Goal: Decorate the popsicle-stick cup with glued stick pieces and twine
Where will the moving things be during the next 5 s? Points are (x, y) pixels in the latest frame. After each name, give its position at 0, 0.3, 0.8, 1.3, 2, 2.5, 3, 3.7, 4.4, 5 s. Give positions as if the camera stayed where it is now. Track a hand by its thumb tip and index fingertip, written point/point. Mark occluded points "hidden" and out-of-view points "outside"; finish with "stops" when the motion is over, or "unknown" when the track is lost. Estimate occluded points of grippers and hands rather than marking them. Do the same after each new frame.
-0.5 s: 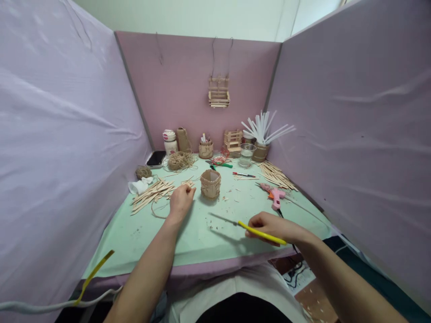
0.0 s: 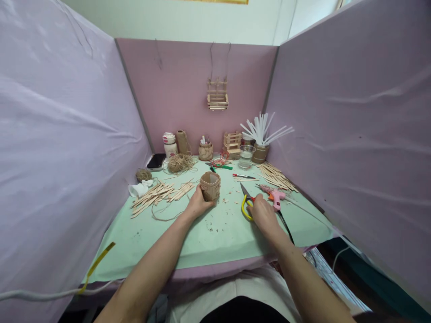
left hand: (216, 202)/(207, 184) (220, 197)/(211, 185) (221, 198)/(214, 188) (219, 195)/(216, 185) (215, 191)/(215, 183) stops
right hand: (251, 207)/(255, 203) (236, 197)/(236, 194) (222, 193)/(220, 192) (222, 194)/(221, 196) (226, 198)/(221, 191) (223, 199)/(218, 195) (223, 199)/(219, 196) (225, 199)/(223, 192) (223, 197)/(223, 193) (223, 198)/(220, 197)

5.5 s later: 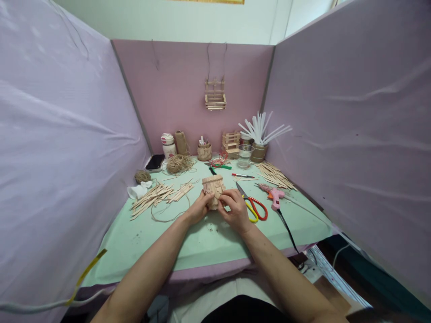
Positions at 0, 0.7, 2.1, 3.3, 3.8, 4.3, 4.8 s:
yellow and red scissors: (248, 200) (248, 200) (247, 199) (247, 236) (243, 232) (243, 231) (251, 219)
left hand: (214, 193)/(215, 185) (215, 193)/(216, 184) (214, 210)/(208, 183) (213, 205)/(213, 207) (214, 207)/(214, 210) (213, 208)/(213, 211) (187, 195)/(190, 194)
right hand: (220, 202)/(217, 200) (220, 205)/(217, 203) (251, 210)/(255, 206) (245, 233)/(248, 249) (238, 229)/(244, 245) (237, 233)/(245, 245) (250, 225)/(253, 230)

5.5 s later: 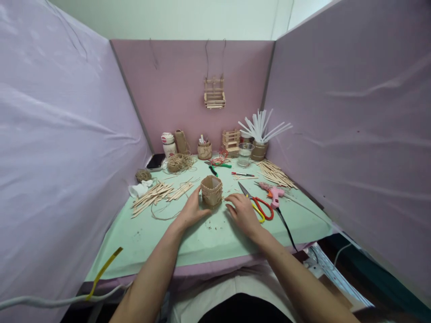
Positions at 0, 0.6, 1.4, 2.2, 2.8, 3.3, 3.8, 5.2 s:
popsicle-stick cup with twine trim: (211, 191) (221, 185) (223, 186) (215, 182) (213, 184) stops
pink hot glue gun: (274, 193) (274, 193) (274, 193) (273, 192) (279, 187) (264, 195) (248, 200) (246, 199)
left hand: (211, 208)/(204, 185) (226, 194)/(223, 186) (223, 192)/(222, 189) (214, 185)/(214, 183) (215, 190)/(218, 183) (213, 188)/(217, 184) (213, 190)/(219, 185) (214, 192)/(220, 182)
right hand: (230, 204)/(225, 201) (231, 198)/(229, 188) (230, 203)/(224, 193) (279, 189)/(279, 190) (272, 196)/(274, 198) (258, 200)/(252, 204) (242, 207)/(239, 202) (241, 207)/(240, 202)

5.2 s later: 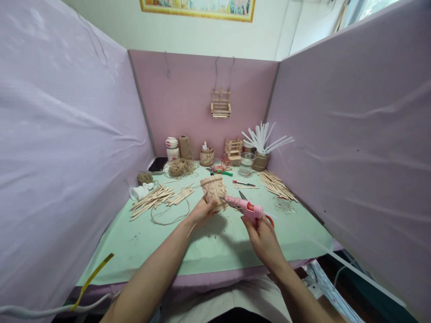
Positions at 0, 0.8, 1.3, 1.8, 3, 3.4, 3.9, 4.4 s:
pink hot glue gun: (249, 208) (268, 207) (274, 208) (279, 209) stops
right hand: (244, 216)/(243, 211) (260, 212)/(257, 214) unknown

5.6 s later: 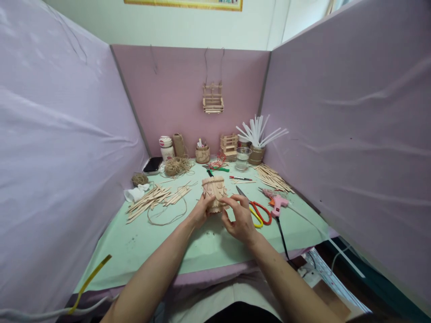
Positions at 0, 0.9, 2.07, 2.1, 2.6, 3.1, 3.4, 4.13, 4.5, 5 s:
popsicle-stick cup with twine trim: (214, 193) (215, 194) (214, 192) (214, 192) (208, 186) (203, 189) stops
left hand: (216, 194)/(218, 188) (217, 195)/(219, 187) (200, 186)/(221, 188) (202, 187)/(221, 188) (217, 197)/(206, 183) (211, 205)/(200, 182) (210, 209)/(200, 182) (214, 202)/(215, 204) (221, 210)/(227, 213) (228, 193)/(233, 195)
right hand: (226, 211)/(221, 198) (225, 213)/(221, 199) (221, 202)/(227, 189) (220, 203)/(226, 189) (247, 188)/(247, 182) (256, 194)/(255, 194) (242, 198)/(238, 199) (232, 198)/(229, 200) (248, 203)/(244, 203) (252, 203)/(248, 203)

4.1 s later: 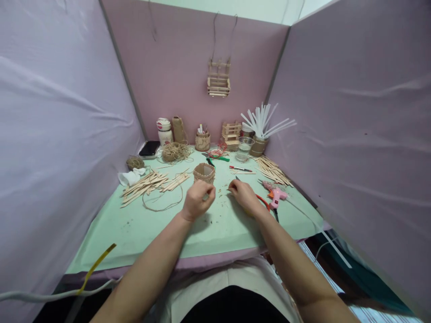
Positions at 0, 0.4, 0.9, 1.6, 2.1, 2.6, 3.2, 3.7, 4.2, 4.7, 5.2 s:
green-handled pliers: (211, 158) (211, 158) (211, 158) (211, 158) (211, 158) (211, 158) (210, 157) (201, 155) stops
small cut popsicle-stick piece: hidden hidden hidden (243, 197) (238, 195) (233, 190) (232, 196) (230, 198) (231, 199) stops
left hand: (214, 190)/(215, 192) (220, 198)/(225, 202) (228, 182)/(233, 184) (247, 200)/(244, 199) (241, 195)/(238, 197) (236, 190)/(232, 191) (235, 195)/(231, 196) (233, 199)/(232, 198) (235, 196)/(231, 197) (239, 199)/(237, 202) (236, 198)/(236, 200)
right hand: (232, 188)/(229, 190) (249, 193)/(245, 193) (253, 194)/(248, 194) (247, 197)/(244, 197) (244, 191)/(240, 191) (234, 189)/(233, 193) (222, 158)/(223, 157) (211, 158)/(213, 160) (237, 149)/(239, 151) (252, 175)/(252, 177) (256, 195)/(256, 198)

